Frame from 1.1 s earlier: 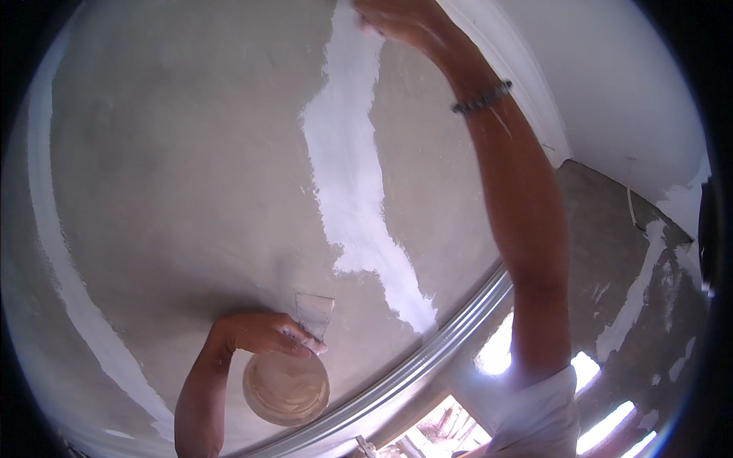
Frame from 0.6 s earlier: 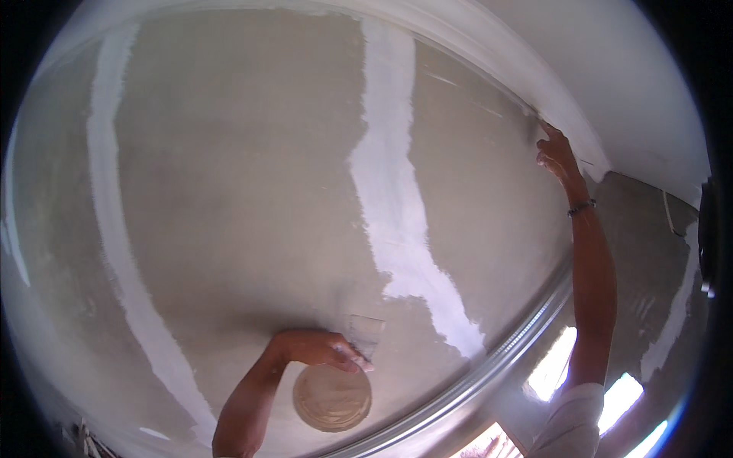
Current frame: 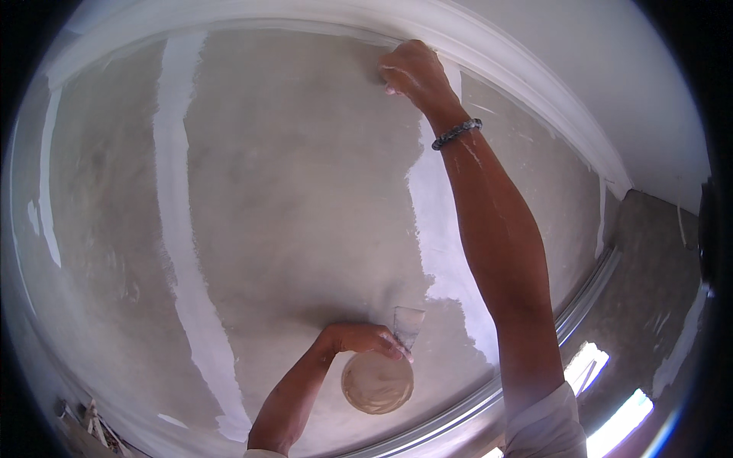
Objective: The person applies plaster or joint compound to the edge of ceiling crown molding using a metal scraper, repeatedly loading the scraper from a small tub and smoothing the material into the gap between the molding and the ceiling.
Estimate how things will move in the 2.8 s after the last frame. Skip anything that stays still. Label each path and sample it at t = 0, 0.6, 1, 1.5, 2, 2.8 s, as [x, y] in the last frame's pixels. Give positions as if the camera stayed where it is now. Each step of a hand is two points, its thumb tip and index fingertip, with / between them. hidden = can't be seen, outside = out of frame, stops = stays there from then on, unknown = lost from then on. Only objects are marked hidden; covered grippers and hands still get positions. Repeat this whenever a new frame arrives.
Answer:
small round plaster tub: [377, 381] [378, 381] [386, 381] [395, 383] [381, 391] [365, 381]
metal scraper: [407, 327] [408, 328] [414, 327] [423, 325] [417, 332] [387, 335]
left hand: [401, 358]/[408, 360] [401, 358]/[407, 361] [407, 358]/[412, 358] [414, 357]/[418, 357] [403, 365]/[411, 364] [377, 365]/[397, 363]
right hand: [389, 74]/[390, 73] [371, 63]/[360, 56] [476, 84]/[454, 60] [398, 38]/[369, 20] [553, 126]/[535, 99] [587, 183]/[589, 168]

